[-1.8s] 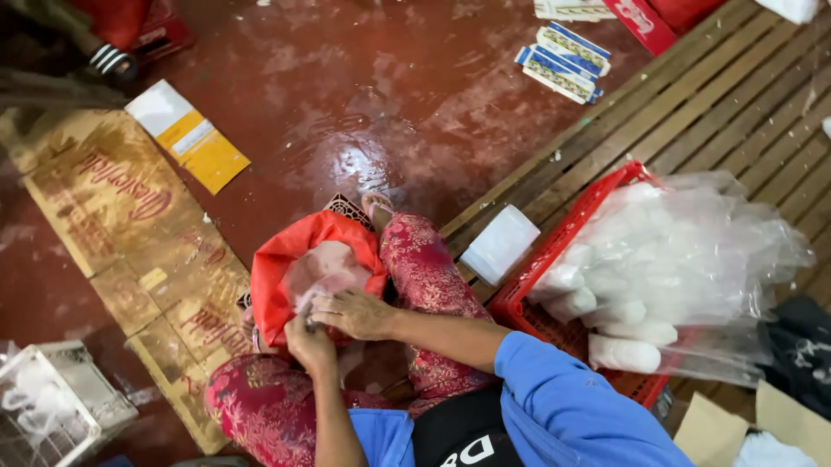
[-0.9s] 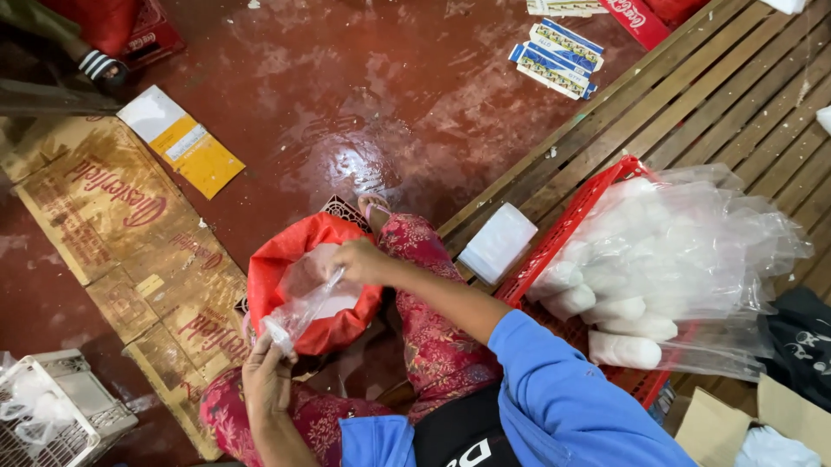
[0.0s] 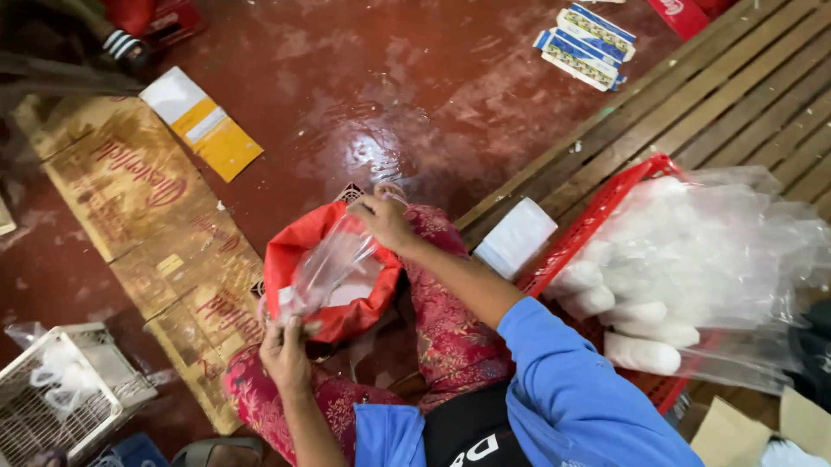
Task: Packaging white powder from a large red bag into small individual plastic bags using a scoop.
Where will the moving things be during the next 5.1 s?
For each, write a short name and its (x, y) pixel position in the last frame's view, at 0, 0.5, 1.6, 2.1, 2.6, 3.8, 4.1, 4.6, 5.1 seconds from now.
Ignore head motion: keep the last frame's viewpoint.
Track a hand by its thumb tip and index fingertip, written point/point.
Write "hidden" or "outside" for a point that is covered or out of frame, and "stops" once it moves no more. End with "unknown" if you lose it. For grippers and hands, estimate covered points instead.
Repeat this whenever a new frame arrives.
small clear plastic bag: (322, 270) (309, 263) (331, 295) (308, 303) (299, 296) (202, 268) (241, 250) (246, 231) (243, 243)
left hand: (295, 320)/(297, 314) (311, 311)/(308, 305) (338, 322)/(333, 317) (301, 319)/(298, 322) (278, 324)/(273, 323) (283, 281)/(223, 266) (295, 290)/(259, 257) (270, 284)/(235, 246) (273, 282)/(242, 246)
right hand: (349, 208)/(349, 213) (337, 240)/(347, 235) (351, 256)/(342, 250) (347, 290)/(343, 279) (351, 255)/(351, 252) (358, 294)/(360, 298) (377, 286)/(381, 286) (361, 275)/(355, 265) (375, 268)/(379, 269)

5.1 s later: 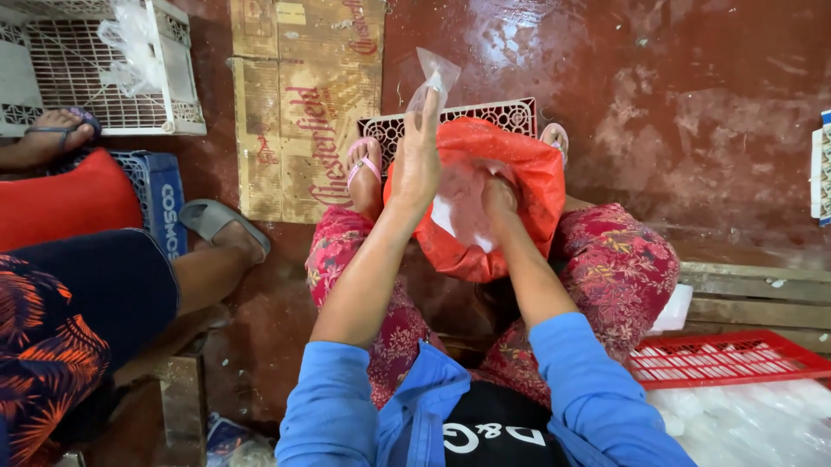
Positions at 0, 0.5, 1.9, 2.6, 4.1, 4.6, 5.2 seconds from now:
small clear plastic bag: (432, 83) (433, 86) (392, 158) stops
left hand: (424, 151)/(434, 89) (424, 152)/(432, 89) (428, 229)/(396, 173) (411, 225)/(387, 167) (406, 224)/(399, 165) (406, 225)/(401, 165) (410, 228)/(405, 169)
right hand: (488, 184)/(488, 185) (480, 179)/(477, 169) (482, 190)/(480, 189) (476, 183)/(477, 183) (497, 193)/(496, 189) (490, 201)/(494, 200) (507, 201)/(508, 194)

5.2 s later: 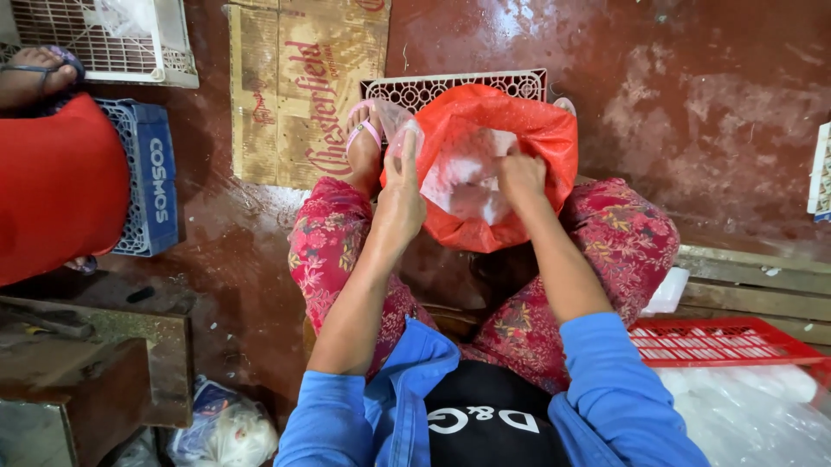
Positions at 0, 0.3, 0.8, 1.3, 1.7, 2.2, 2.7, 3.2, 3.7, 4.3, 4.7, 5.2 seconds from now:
small clear plastic bag: (390, 123) (390, 125) (394, 125) (398, 126) (401, 122) (421, 28) (535, 37) (552, 32) (557, 2) (382, 29) (336, 96) (325, 98)
left hand: (407, 197)/(408, 133) (403, 198)/(406, 134) (406, 193)/(410, 131) (409, 198)/(416, 130) (418, 196)/(416, 131) (472, 141)/(455, 65) (506, 109)/(555, 66) (517, 72)/(553, 22) (528, 74)/(557, 21) (456, 111)/(380, 64) (431, 158)/(346, 130) (420, 144)/(334, 117)
right hand: (503, 176)/(504, 169) (462, 202)/(465, 190) (467, 201)/(469, 191) (477, 152)/(470, 138) (498, 191)/(499, 187) (506, 186)/(514, 190) (503, 196)/(509, 193) (500, 178)/(508, 171) (506, 179)/(510, 178) (496, 177)/(508, 161) (507, 182)/(515, 178) (526, 175)/(534, 161)

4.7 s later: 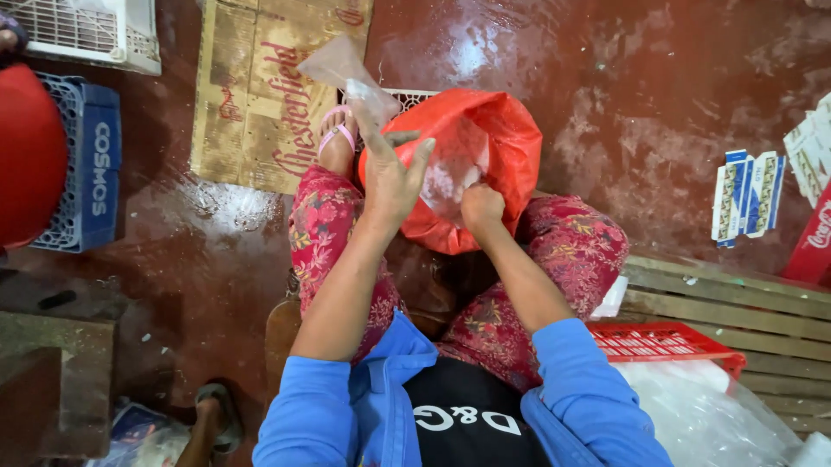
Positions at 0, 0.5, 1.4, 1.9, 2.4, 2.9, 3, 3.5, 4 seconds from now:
small clear plastic bag: (349, 78) (344, 75) (351, 77) (339, 80) (372, 95) (422, 180) (438, 184) (433, 199) (435, 210)
left hand: (429, 148)/(355, 111) (426, 130)/(350, 94) (421, 125)/(344, 80) (419, 111)/(347, 74) (411, 126)/(383, 86) (470, 251)/(464, 225) (473, 257)/(467, 231) (471, 242)/(467, 242) (469, 259)/(465, 261)
right hand: (472, 195)/(479, 193) (490, 189)/(497, 178) (487, 194)/(491, 197) (484, 190)/(487, 194) (489, 187)/(495, 191) (491, 182)/(490, 183) (490, 184)/(490, 183) (488, 167)/(473, 174) (477, 172)/(480, 177)

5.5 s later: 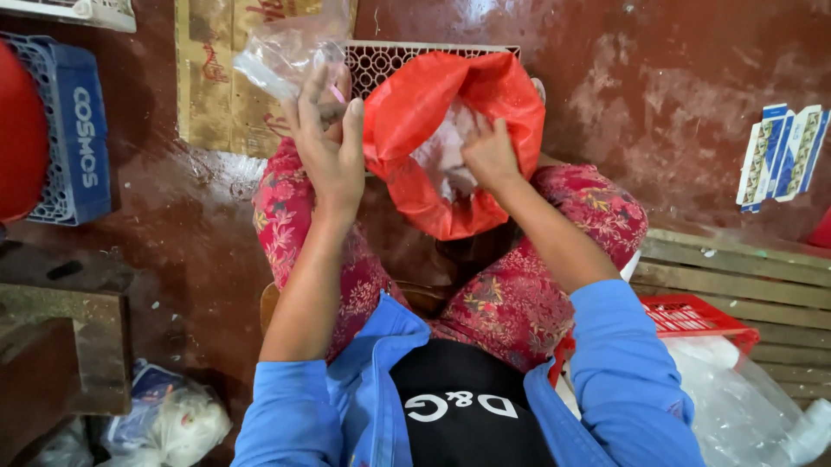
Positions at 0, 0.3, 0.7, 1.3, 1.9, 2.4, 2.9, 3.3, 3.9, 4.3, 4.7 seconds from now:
small clear plastic bag: (288, 57) (336, 108) (342, 140) (350, 137) (352, 144) (346, 145) (350, 75) (335, 62) (351, 67) (343, 41) (240, 5)
large red sack of white powder: (454, 141) (462, 131) (450, 129) (449, 122) (451, 130) (452, 138) (465, 143) (466, 148) (463, 140) (458, 138) (477, 134)
left hand: (361, 106)/(323, 70) (423, 157)/(363, 123) (399, 185)/(359, 141) (404, 195)/(370, 145) (409, 197)/(375, 149) (410, 194)/(367, 148) (423, 144)/(370, 78) (410, 124)/(356, 55) (420, 117)/(368, 56) (415, 90)/(358, 24) (339, 19)/outside
right hand: (471, 150)/(473, 148) (482, 161)/(482, 163) (482, 161)/(478, 157) (454, 151)/(454, 152) (459, 166)/(457, 170) (486, 147)/(486, 140) (471, 170)/(471, 171) (517, 167)/(557, 154) (546, 147)/(557, 156) (499, 156)/(509, 146) (494, 163)/(503, 159)

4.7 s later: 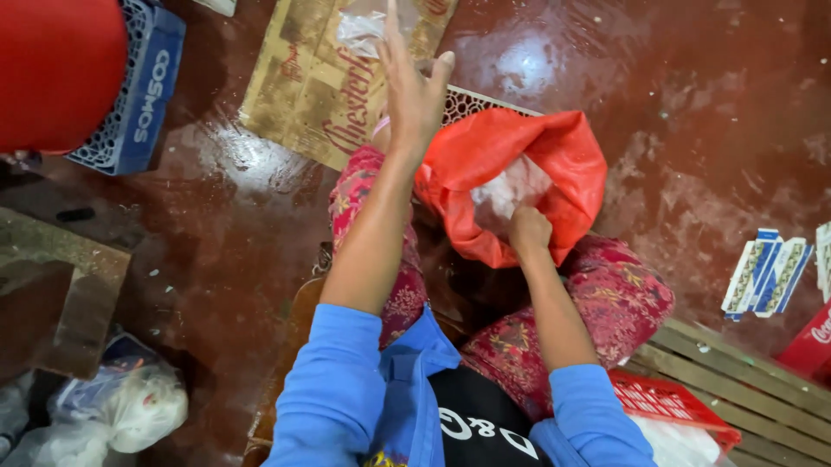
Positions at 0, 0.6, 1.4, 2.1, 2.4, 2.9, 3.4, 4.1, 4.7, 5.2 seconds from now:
small clear plastic bag: (370, 29) (355, 37) (375, 37) (381, 40) (377, 45) hidden hidden (400, 54) (485, 90) (484, 88)
large red sack of white powder: (509, 184) (507, 185) (497, 187) (499, 185) (501, 184) (500, 176) (500, 172) (499, 180) (483, 184) (503, 185)
left hand: (444, 60)/(388, 0) (430, 69)/(378, 21) (443, 74)/(398, 19) (448, 77)/(404, 21) (448, 79)/(403, 25) (452, 74)/(428, 46) (455, 67)/(436, 58) (466, 85)/(440, 35) (487, 169)/(506, 108) (475, 141)/(505, 86)
right hand: (519, 213)/(526, 212) (536, 223)/(539, 220) (517, 203)/(527, 191) (545, 197)/(546, 184) (521, 204)/(528, 195) (531, 195)/(533, 200) (519, 209)/(530, 212) (507, 209)/(509, 200) (547, 203)/(568, 209) (569, 190)/(590, 192)

